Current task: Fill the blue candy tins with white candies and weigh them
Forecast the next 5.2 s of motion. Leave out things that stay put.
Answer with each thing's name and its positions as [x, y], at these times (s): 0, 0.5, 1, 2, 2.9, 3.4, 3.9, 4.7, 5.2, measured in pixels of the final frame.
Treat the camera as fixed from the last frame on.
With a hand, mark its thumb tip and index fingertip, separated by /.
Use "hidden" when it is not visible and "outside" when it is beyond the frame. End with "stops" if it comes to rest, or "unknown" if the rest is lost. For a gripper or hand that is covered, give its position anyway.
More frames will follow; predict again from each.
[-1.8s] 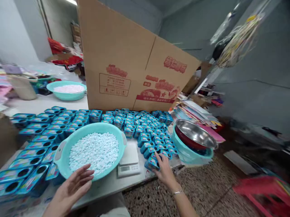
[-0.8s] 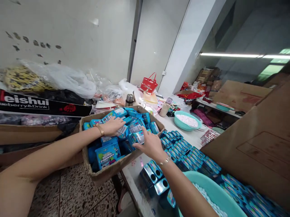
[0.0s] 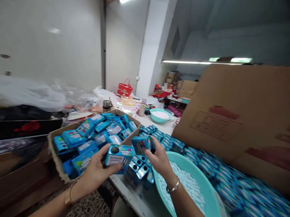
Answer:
pair of blue candy tins: [121, 157] [184, 183] [177, 196] [175, 180] [185, 171] [184, 167] [184, 168] [183, 168] [176, 168]
left hand: [120, 161]/[119, 150] [178, 198]/[184, 180] [171, 213]/[169, 171] [165, 178]/[176, 177] [187, 179]/[181, 161] [183, 175]/[181, 159] [182, 177]/[182, 162] [182, 178]/[181, 164] [174, 177]/[177, 164]
right hand: [145, 147]/[145, 139] [196, 190]/[191, 176] outside/[186, 176] [191, 194]/[191, 185] [195, 162]/[193, 162] [189, 154]/[188, 159] [187, 158]/[186, 160] [189, 158]/[186, 160] [195, 169]/[193, 168]

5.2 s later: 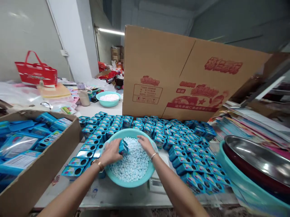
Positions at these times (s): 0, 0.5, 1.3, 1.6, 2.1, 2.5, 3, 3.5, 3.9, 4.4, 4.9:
pair of blue candy tins: [123, 147] [127, 151] [129, 141] [130, 146] [129, 151] [129, 145] [128, 146] [129, 150] [130, 149] [127, 151] [122, 165]
left hand: [121, 156]/[124, 142] [125, 159]/[128, 146] [129, 151]/[127, 138] [129, 153]/[128, 139] [129, 155]/[126, 141] [129, 154]/[128, 141] [131, 153]/[128, 140] [131, 154]/[129, 140] [132, 154]/[126, 140] [135, 156]/[127, 140] [122, 170]/[119, 147]

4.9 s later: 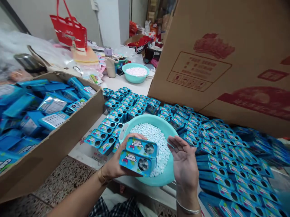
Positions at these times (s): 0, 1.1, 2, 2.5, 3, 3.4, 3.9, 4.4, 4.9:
pair of blue candy tins: [139, 156] hidden [100, 137] [97, 144] [97, 141] stops
pair of blue candy tins: hidden hidden hidden hidden [54, 117] [70, 119] [147, 163] [147, 199] [150, 210]
right hand: [194, 146]/[177, 138] [109, 153]/[108, 145] [37, 125]/[45, 109] [56, 127]/[62, 115] [64, 101]/[62, 100] [103, 102]/[103, 97] [171, 161]/[172, 155] [168, 191]/[161, 166] outside/[159, 174]

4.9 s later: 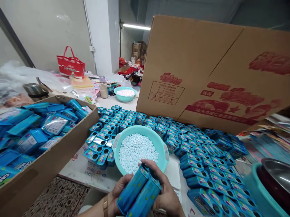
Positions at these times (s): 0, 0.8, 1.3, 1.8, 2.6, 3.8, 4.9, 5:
pair of blue candy tins: [139, 193] [99, 147] [117, 148] [136, 148] [137, 140] [138, 143] [137, 140] [138, 144]
left hand: [135, 176]/[147, 184] [101, 147]/[100, 142] [120, 153]/[116, 138] [133, 154]/[134, 144] [137, 148]/[134, 134] [138, 151]/[136, 137] stops
right hand: outside/[145, 164] [129, 175]/[125, 170] [135, 149]/[133, 146] [144, 136]/[143, 138] [144, 129]/[142, 132] [144, 128]/[139, 132] [139, 130]/[138, 132] [141, 129]/[139, 131]

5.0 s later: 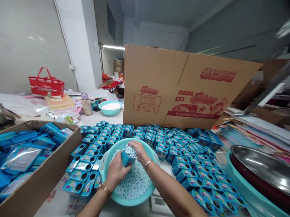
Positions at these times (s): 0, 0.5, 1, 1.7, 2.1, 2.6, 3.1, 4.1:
pair of blue candy tins: [128, 157] [127, 157] [127, 158] [126, 158] [129, 160] [129, 161] [126, 159] outside
left hand: [129, 162]/[123, 151] [128, 163]/[122, 150] [128, 164]/[124, 149] [128, 166]/[124, 150] [129, 169]/[126, 152] [131, 173]/[124, 157] [130, 172]/[127, 154] [47, 211]/outside
right hand: [129, 141]/[128, 143] [128, 144]/[128, 145] [130, 143]/[130, 145] [135, 140]/[132, 144] [138, 142]/[133, 145] [141, 150]/[134, 150] [143, 151]/[136, 148] [96, 171]/[100, 165]

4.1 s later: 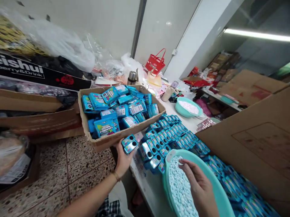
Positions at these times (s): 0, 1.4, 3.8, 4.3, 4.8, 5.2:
pair of blue candy tins: [129, 144] hidden [142, 135] stops
pair of blue candy tins: hidden [105, 122] [168, 168] [181, 175] [187, 185] [196, 186]
left hand: [134, 148]/[124, 139] [106, 129]/[102, 115] [167, 162]/[164, 152] [186, 177]/[180, 164] [185, 194]/[197, 191] [191, 189]/[199, 177]

